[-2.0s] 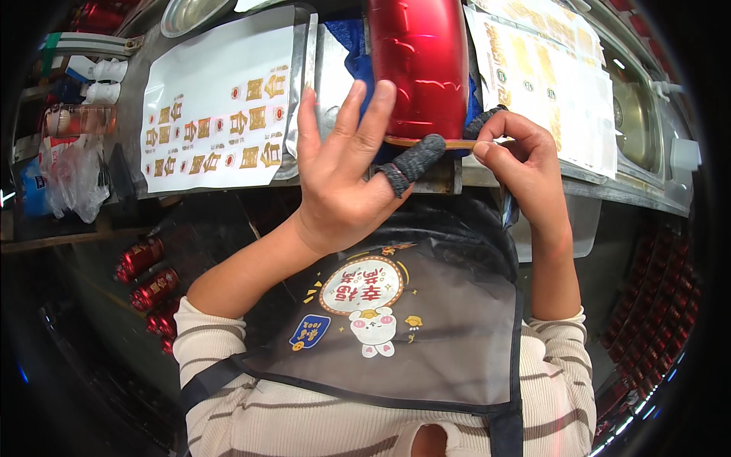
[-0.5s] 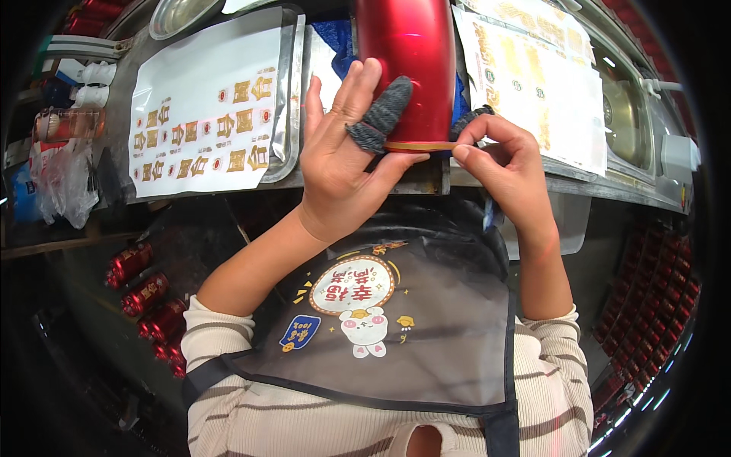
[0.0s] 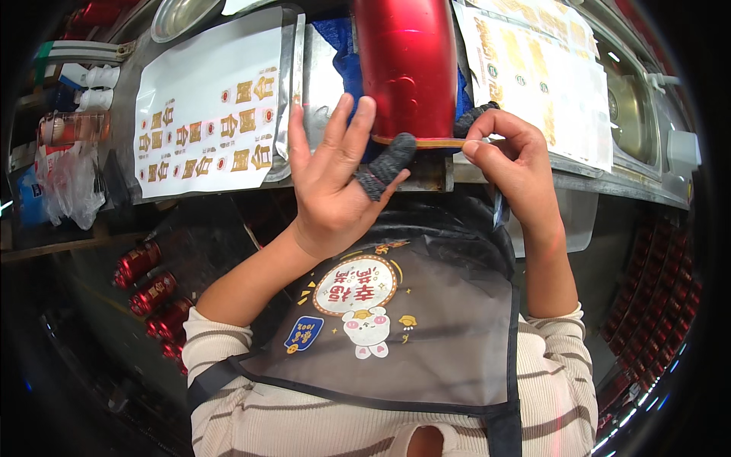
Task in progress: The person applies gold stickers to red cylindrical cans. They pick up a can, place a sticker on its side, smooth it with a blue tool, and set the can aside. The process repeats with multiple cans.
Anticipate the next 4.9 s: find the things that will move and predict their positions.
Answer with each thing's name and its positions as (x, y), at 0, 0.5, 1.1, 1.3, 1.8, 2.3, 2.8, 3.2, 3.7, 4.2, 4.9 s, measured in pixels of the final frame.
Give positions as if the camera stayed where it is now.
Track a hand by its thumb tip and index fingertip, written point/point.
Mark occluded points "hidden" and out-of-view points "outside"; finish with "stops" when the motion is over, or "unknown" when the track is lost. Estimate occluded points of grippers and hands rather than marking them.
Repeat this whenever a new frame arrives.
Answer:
red metallic bottle: (405, 57) (402, 57) (402, 56) (401, 54) (402, 61) (399, 59) (402, 61) (396, 63) (394, 58) (390, 59) (390, 51)
thin gold strip sticker: (423, 143) (413, 143) (405, 144) (420, 142) (402, 144) (422, 142) (422, 144) (399, 145) (413, 140) (392, 140) (396, 134)
blue scraper tool: (499, 209) (487, 209) (492, 207) (490, 206) (446, 217) (464, 213) (442, 174) (428, 208) (434, 171) (410, 204) (437, 199)
left hand: (391, 170)/(396, 141) (408, 156)/(389, 94) (407, 169)/(412, 143) (417, 158)/(432, 133) (386, 183)/(372, 141) (409, 149)/(404, 96) (382, 143)/(358, 84) (376, 156)/(354, 105) (382, 184)/(369, 147) (382, 183)/(369, 147) (396, 169)/(404, 143)
right hand: (468, 146)/(470, 151) (453, 148)/(458, 148) (462, 143)/(462, 148) (460, 144)/(459, 146) (420, 139)/(454, 130) (447, 145)/(454, 131) (398, 137)/(449, 107) (420, 138)/(447, 109) (392, 139)/(442, 102) (421, 127)/(439, 103) (441, 132)/(445, 107)

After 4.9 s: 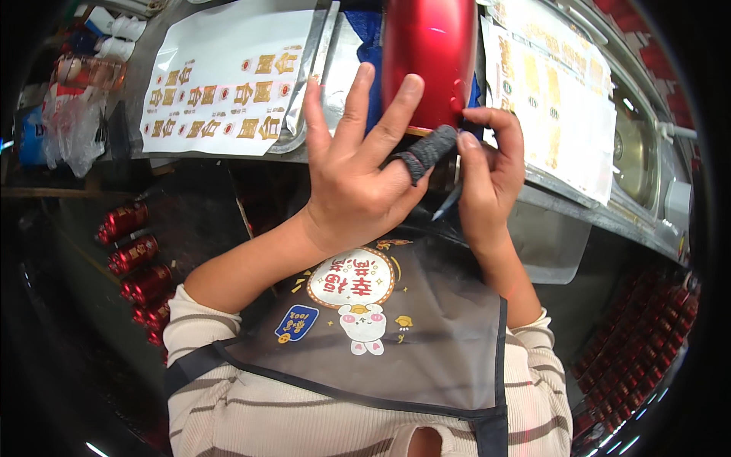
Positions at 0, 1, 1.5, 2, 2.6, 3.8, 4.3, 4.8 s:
red metallic bottle: (429, 51) (461, 59) (463, 67) (438, 74) (426, 75) (456, 68) (463, 67) (462, 65)
thin gold strip sticker: (418, 131) (465, 140) (441, 149) (435, 160) (429, 165) (448, 152) (469, 156) (455, 154)
blue scraper tool: (447, 203) hidden hidden (603, 117) (619, 130) (605, 175) (522, 134) hidden
square gold character sticker: hidden hidden (605, 83) (605, 83) (599, 99) (602, 106) (479, 56) (472, 50)
left hand: (412, 166)/(425, 142) (434, 131)/(436, 54) (423, 159)/(410, 59) (441, 159)/(402, 48) (428, 164)/(391, 48) (459, 143)/(445, 71) (459, 131)/(421, 40) (459, 71)/(429, 32)
right hand: (462, 138)/(470, 115) (450, 182)/(437, 166) (472, 203)/(466, 174) (612, 91)/(614, 90) (608, 96)/(607, 100) (608, 115)/(610, 113) (488, 50)/(488, 51) (495, 38)/(503, 35)

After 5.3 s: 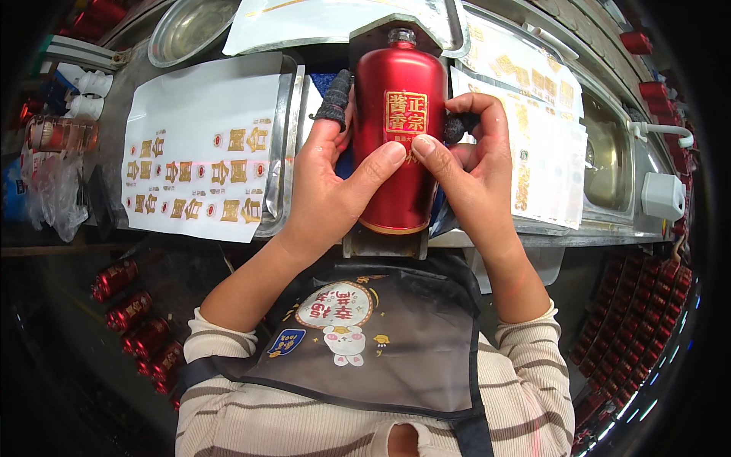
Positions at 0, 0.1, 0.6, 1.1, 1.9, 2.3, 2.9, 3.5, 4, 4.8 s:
thin gold strip sticker: (394, 230) (393, 229) (394, 227) (391, 229) (391, 229) (399, 229) (369, 221) (383, 231) (385, 230) (389, 227)
blue scraper tool: hidden hidden (460, 205) hidden hidden (505, 140) (392, 226) (384, 205) (388, 209) (439, 268)
left hand: (401, 146)/(375, 96) (401, 145)/(373, 95) (382, 123)/(371, 99) (390, 135)/(359, 128) (399, 148)/(371, 95) (405, 159)/(370, 95) (353, 148)/(364, 100) (345, 133)/(362, 93) (335, 206)/(312, 102) (414, 222)/(366, 110)
right hand: (416, 141)/(447, 103) (417, 140)/(446, 102) (435, 114)/(451, 99) (420, 116)/(451, 96) (418, 133)/(453, 97) (521, 95)/(504, 93) (408, 214)/(407, 218) (422, 204)/(417, 200) (403, 229)/(401, 235) (419, 209)/(444, 148)

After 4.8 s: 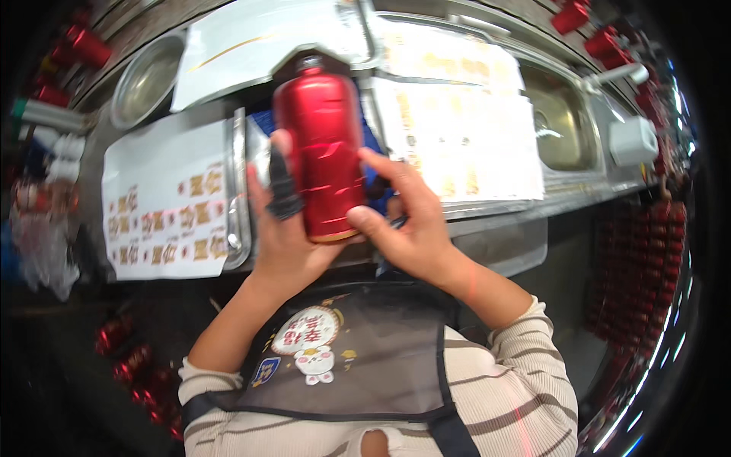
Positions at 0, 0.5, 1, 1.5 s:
blue scraper tool: (388, 265) (495, 192) (514, 200) (544, 182)
long gold sticker with green emblem: (467, 149) (467, 149) (479, 138) (511, 145)
left hand: (362, 229)/(289, 138) (362, 249)/(274, 149) (353, 247)/(270, 148) (356, 246)/(275, 144)
right hand: (356, 215)/(368, 154) (472, 163)/(495, 146) (491, 171)/(522, 148) (527, 150)/(532, 157)

